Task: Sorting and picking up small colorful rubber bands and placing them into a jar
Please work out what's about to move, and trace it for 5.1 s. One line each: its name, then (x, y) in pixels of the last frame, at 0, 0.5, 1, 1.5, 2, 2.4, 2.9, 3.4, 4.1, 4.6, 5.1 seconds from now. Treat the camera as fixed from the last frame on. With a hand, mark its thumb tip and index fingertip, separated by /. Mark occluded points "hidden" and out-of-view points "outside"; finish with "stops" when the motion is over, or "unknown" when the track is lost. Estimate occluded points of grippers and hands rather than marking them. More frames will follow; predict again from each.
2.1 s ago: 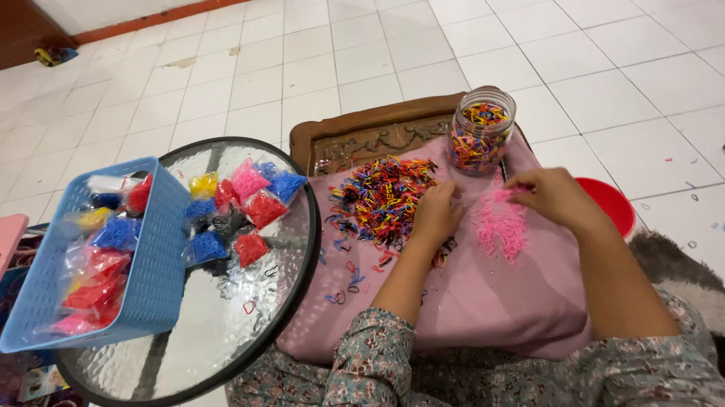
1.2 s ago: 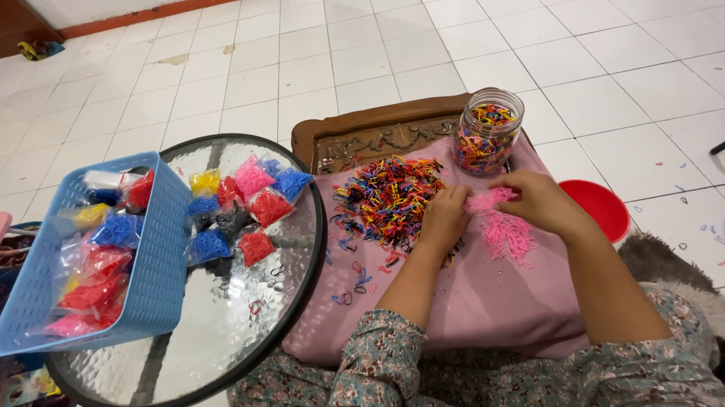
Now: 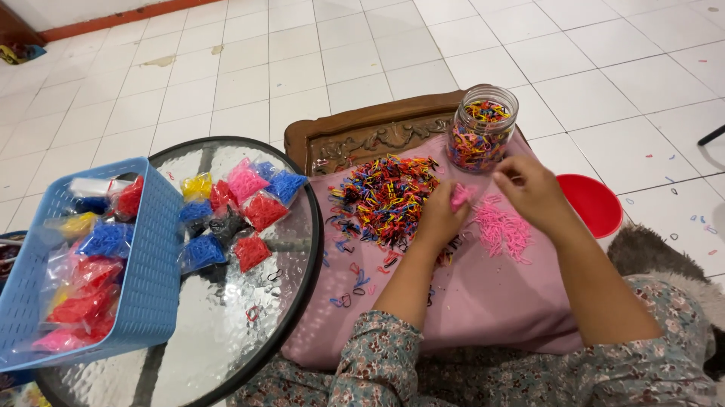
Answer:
small clear plastic bag: (460, 197) (457, 198) (463, 201) (466, 206) (465, 205) (465, 204) (468, 207) (470, 209) (473, 209) (469, 204) (465, 201)
left hand: (469, 206)/(462, 192) (467, 204)/(457, 190) (468, 211)/(465, 191) (468, 220)/(472, 193) (465, 216)/(469, 193) (466, 212)/(467, 191) (467, 217)/(473, 193) (470, 222)/(473, 198) (472, 223)/(474, 198) (473, 217)/(469, 193) (471, 212)/(465, 193)
right hand: (493, 184)/(494, 177) (498, 241)/(494, 210) (512, 220)/(506, 209) (506, 211)/(496, 196) (503, 213)/(496, 204) (513, 201)/(507, 192) (504, 204)/(498, 194) (502, 210)/(494, 200) (494, 207)/(503, 193) (495, 203)/(495, 189) (499, 188)/(492, 175)

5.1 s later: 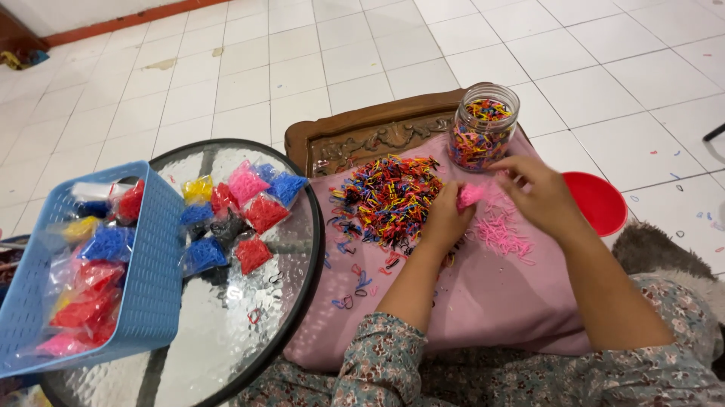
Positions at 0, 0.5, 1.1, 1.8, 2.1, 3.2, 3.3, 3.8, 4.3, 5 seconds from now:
small clear plastic bag: (467, 197) (462, 193) (464, 193) (472, 199) (476, 201) (481, 201) (482, 199) (477, 203) (476, 198) (470, 192)
bunch of pink rubber bands: (501, 231) (498, 233) (512, 240) (512, 213) (499, 196) (483, 199) (484, 196) (477, 204) (476, 197) (470, 192)
left hand: (473, 207)/(467, 188) (472, 201)/(462, 183) (470, 202)/(461, 184) (472, 208)/(469, 185) (471, 211)/(474, 187) (479, 215)/(479, 191) (478, 215)/(477, 188) (488, 218)/(479, 188) (492, 214)/(481, 189) (479, 210)/(470, 188)
right hand: (501, 182)/(493, 169) (497, 235)/(493, 224) (512, 231)/(506, 226) (516, 218)/(509, 207) (514, 198)/(509, 187) (497, 204)/(495, 193) (506, 201)/(494, 190) (494, 201)/(493, 198) (487, 205)/(490, 194) (484, 195)/(488, 180)

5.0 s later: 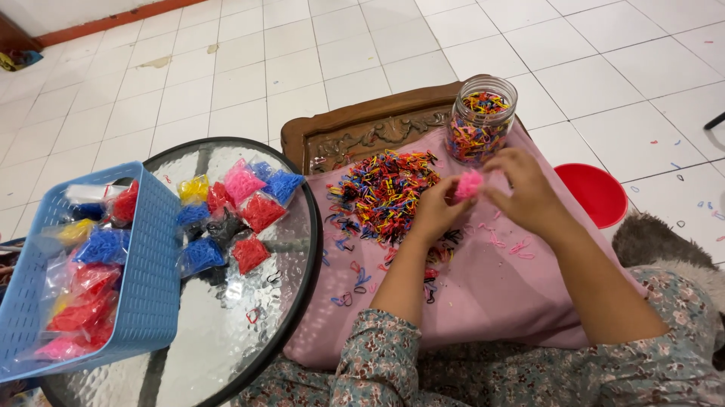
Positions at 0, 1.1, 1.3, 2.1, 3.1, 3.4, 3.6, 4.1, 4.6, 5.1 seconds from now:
small clear plastic bag: (468, 185) (456, 177) (455, 177) (458, 181) (439, 165) (437, 176) (441, 170) (445, 190) (437, 178) (440, 188)
bunch of pink rubber bands: (468, 185) (456, 177) (455, 177) (458, 181) (439, 165) (437, 176) (441, 170) (445, 194) (437, 179) (440, 192)
left hand: (477, 203)/(468, 181) (470, 190)/(455, 173) (469, 191)/(455, 173) (469, 194)/(456, 173) (453, 180)/(440, 161) (453, 187)/(441, 155) (452, 180)/(437, 153) (452, 184)/(441, 156) (437, 173)/(430, 156) (436, 172)/(438, 177)
right hand: (482, 188)/(485, 172) (506, 230)/(508, 224) (505, 236)/(497, 216) (498, 201)/(494, 194) (435, 163)/(440, 149) (438, 163)/(444, 163) (451, 159)/(449, 155) (448, 171)/(445, 172) (450, 168)/(451, 158) (440, 174)/(444, 177)

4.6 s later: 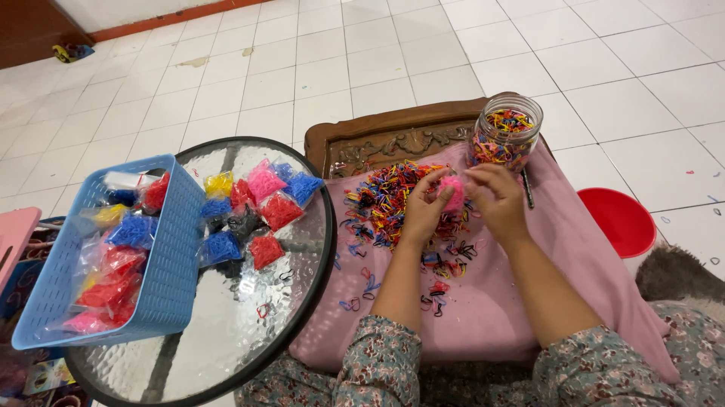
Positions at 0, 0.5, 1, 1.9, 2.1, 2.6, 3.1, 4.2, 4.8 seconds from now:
small clear plastic bag: (452, 193) (454, 204) (453, 220) (450, 193) (452, 188) (447, 190) (451, 185) (443, 189) (451, 199)
bunch of pink rubber bands: (452, 194) (454, 207) (453, 226) (450, 193) (452, 186) (447, 190) (451, 185) (443, 188) (451, 199)
left hand: (453, 189)/(447, 171) (452, 187)/(453, 192) (449, 192)/(456, 195) (461, 201)/(449, 186) (452, 198)/(445, 191) (444, 199)/(440, 196) (447, 196)/(434, 184) (442, 196)/(433, 198) (459, 206)/(452, 191)
right hand: (465, 185)/(467, 175) (455, 190)/(459, 193) (459, 186)/(457, 221) (459, 193)/(464, 188) (454, 195)/(461, 189) (452, 199)/(459, 202) (456, 196)/(466, 207) (452, 197)/(460, 202) (461, 199)/(470, 204)

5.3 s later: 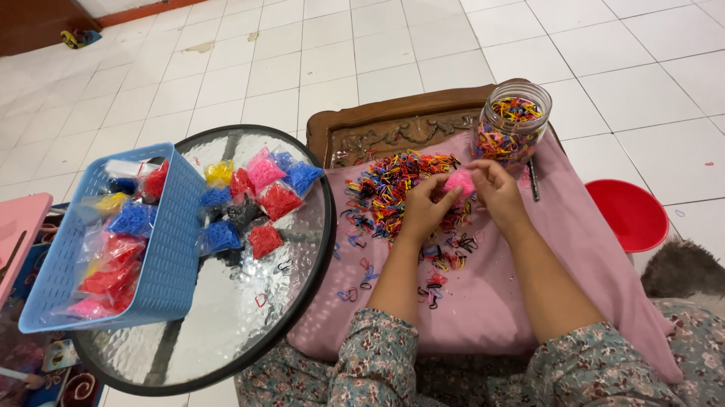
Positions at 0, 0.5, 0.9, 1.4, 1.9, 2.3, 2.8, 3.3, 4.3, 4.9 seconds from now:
small clear plastic bag: (460, 184) (460, 187) (464, 181) (353, 112) (210, 187) (213, 179) stops
bunch of pink rubber bands: (460, 184) (460, 187) (464, 181) (353, 112) (210, 187) (213, 179) stops
pile of multicolored rubber bands: (393, 193) (393, 193) (393, 193) (393, 193) (393, 193) (402, 196) (410, 187) (412, 192) (428, 194) (428, 194)
left hand: (462, 191)/(456, 180) (469, 196)/(460, 183) (462, 188)/(455, 174) (351, 118)/(337, 119) (221, 181)/(199, 162) (408, 229)/(379, 198) (425, 193)/(420, 184) (386, 175)/(389, 174) (409, 181)/(415, 182) (400, 182)/(403, 182)
right hand: (472, 172)/(468, 167) (470, 174)/(468, 181) (487, 170)/(472, 167) (453, 184)/(431, 173) (434, 193)/(423, 183) (430, 196)/(428, 185) (434, 194)/(430, 176) (430, 203)/(429, 197) (446, 189)/(448, 179) (454, 181)/(451, 175)

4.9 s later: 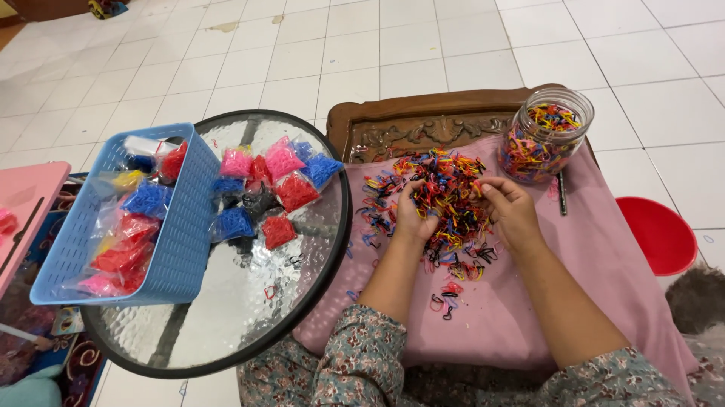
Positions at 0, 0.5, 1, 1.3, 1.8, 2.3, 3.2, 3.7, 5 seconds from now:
pile of multicolored rubber bands: (450, 197) (448, 202) (450, 201) (454, 203) (455, 204) (450, 199) (456, 208) (459, 203) (465, 205)
left hand: (422, 181)/(425, 182) (436, 182)/(439, 177) (442, 187)/(438, 171) (443, 183)/(434, 171) (458, 187)/(453, 166) (435, 190)/(431, 170) (460, 201)/(461, 172) (452, 193)/(457, 174) (464, 191)/(468, 185)
right hand: (481, 185)/(479, 179) (457, 196)/(458, 182) (466, 195)/(467, 189) (473, 190)/(475, 185) (465, 192)/(467, 189) (476, 194)/(473, 186) (457, 195)/(461, 180) (481, 176)/(479, 176) (473, 183)/(473, 179)

